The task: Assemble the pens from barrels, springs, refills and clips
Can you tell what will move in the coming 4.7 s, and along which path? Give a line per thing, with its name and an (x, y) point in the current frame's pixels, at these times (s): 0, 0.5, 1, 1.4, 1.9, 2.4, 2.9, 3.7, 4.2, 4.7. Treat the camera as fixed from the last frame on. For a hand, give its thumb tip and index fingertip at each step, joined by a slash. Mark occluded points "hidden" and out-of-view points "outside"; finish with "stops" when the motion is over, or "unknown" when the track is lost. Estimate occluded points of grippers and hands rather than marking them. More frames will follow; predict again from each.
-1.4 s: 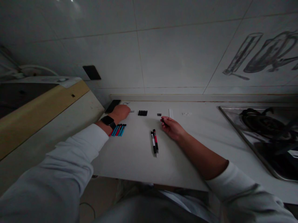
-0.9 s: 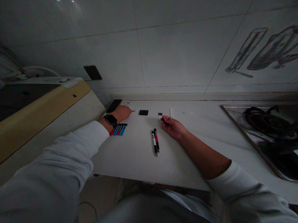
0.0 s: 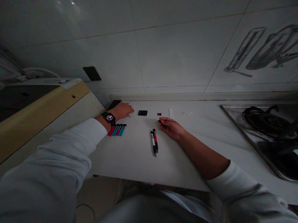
black pen grip section: (161, 122) (160, 122) (159, 122) (160, 122) (159, 122) (159, 123) (157, 119) (152, 118) stops
left hand: (129, 115)/(131, 114) (130, 116)/(131, 116) (129, 112)/(130, 113) (127, 111)/(129, 110) (129, 112)/(130, 112) (143, 114)/(144, 111) (155, 121)/(156, 120) (152, 120)/(152, 118) stops
right hand: (161, 122)/(161, 119) (161, 122)/(161, 119) (161, 123)/(161, 119) (161, 123)/(161, 119) (160, 123)/(161, 120) (160, 123)/(161, 120) (162, 122)/(161, 119) (167, 112)/(164, 110) (167, 112)/(164, 111) (165, 115)/(163, 113)

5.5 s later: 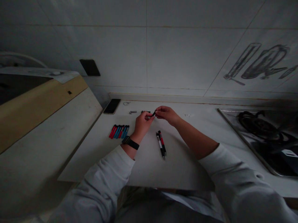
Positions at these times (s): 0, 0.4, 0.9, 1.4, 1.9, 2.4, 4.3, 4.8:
left hand: (153, 117)/(151, 115) (150, 122)/(149, 117) (150, 121)/(148, 116) (150, 121)/(149, 116) (145, 119)/(143, 112) (145, 119)/(142, 112) (141, 96)/(138, 95) (157, 116)/(156, 116)

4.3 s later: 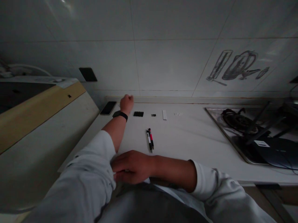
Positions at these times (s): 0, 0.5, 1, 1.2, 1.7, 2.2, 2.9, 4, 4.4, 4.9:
red and black pen: (151, 138) (152, 139) (155, 131) (153, 127) (155, 123) (155, 123) (156, 126) (152, 135) stops
white pen barrel with black clip: (149, 139) (149, 139) (149, 139) (149, 139) (149, 139) (149, 139) (149, 139) (150, 119) (151, 124) (151, 124)
left hand: (133, 98)/(131, 97) (147, 115)/(146, 115) (147, 122)/(148, 122) (150, 125)/(153, 122) (148, 123)/(149, 122) (147, 123)/(148, 124) (148, 128)/(150, 124) (145, 121)/(146, 120) (148, 124)/(149, 124) (147, 124)/(149, 123)
right hand: (111, 184)/(116, 183) (151, 130)/(154, 130) (156, 134)/(157, 132) (156, 131)/(156, 129) (160, 124)/(159, 125) (159, 125)/(157, 124) (159, 128)/(159, 128) (158, 125)/(159, 122) (158, 124)/(157, 128) (158, 126)/(158, 125)

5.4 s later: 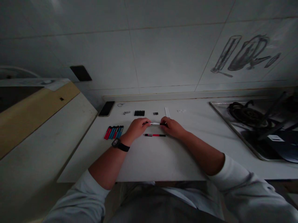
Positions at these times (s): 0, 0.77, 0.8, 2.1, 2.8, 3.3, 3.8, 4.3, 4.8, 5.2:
white pen barrel with black clip: (154, 123) (154, 123) (154, 123) (134, 115) (126, 132) (124, 132) stops
black pen grip section: hidden hidden hidden (167, 124) (168, 124) (167, 124) (168, 123) (166, 123) (159, 122) (157, 122)
thin white pen refill: hidden hidden hidden (161, 122) (161, 123) (161, 124) (161, 121) (164, 113) (163, 116) (167, 112)
left hand: (150, 124)/(152, 123) (149, 124)/(151, 123) (149, 123)/(151, 123) (131, 113)/(131, 112) (128, 126)/(130, 126) (126, 125)/(127, 124) (126, 128)/(126, 127) (149, 122)/(148, 122) (158, 126)/(158, 125) (156, 126)/(156, 125)
right hand: (161, 125)/(161, 124) (162, 125)/(161, 126) (162, 125)/(161, 126) (165, 125)/(164, 125) (165, 125)/(164, 125) (165, 125)/(164, 125) (165, 124)/(164, 124) (163, 116)/(162, 117) (163, 117)/(161, 118) (170, 110)/(168, 110)

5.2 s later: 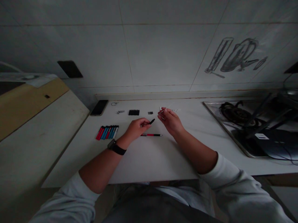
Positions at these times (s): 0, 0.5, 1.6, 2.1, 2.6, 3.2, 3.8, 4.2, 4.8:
thin white pen refill: (161, 111) (169, 109) (167, 113) (167, 114) (166, 112) (165, 113) stops
right hand: (164, 110)/(163, 109) (169, 111)/(168, 112) (173, 119)/(171, 118) (175, 119)/(170, 114) (173, 121)/(169, 118) (170, 119)/(168, 117) (168, 117)/(165, 115) (168, 117)/(165, 114) (169, 126)/(166, 125)

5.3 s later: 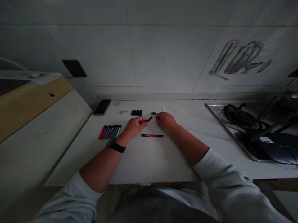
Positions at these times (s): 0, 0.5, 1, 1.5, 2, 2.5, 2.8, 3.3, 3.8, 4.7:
right hand: (159, 119)/(157, 119) (159, 113)/(157, 112) (158, 113)/(157, 112) (157, 116)/(156, 116) (153, 128)/(151, 126) (153, 126)/(152, 127) (161, 116)/(159, 117) (192, 107)/(190, 106) (187, 109)/(186, 108) (186, 112)/(184, 110)

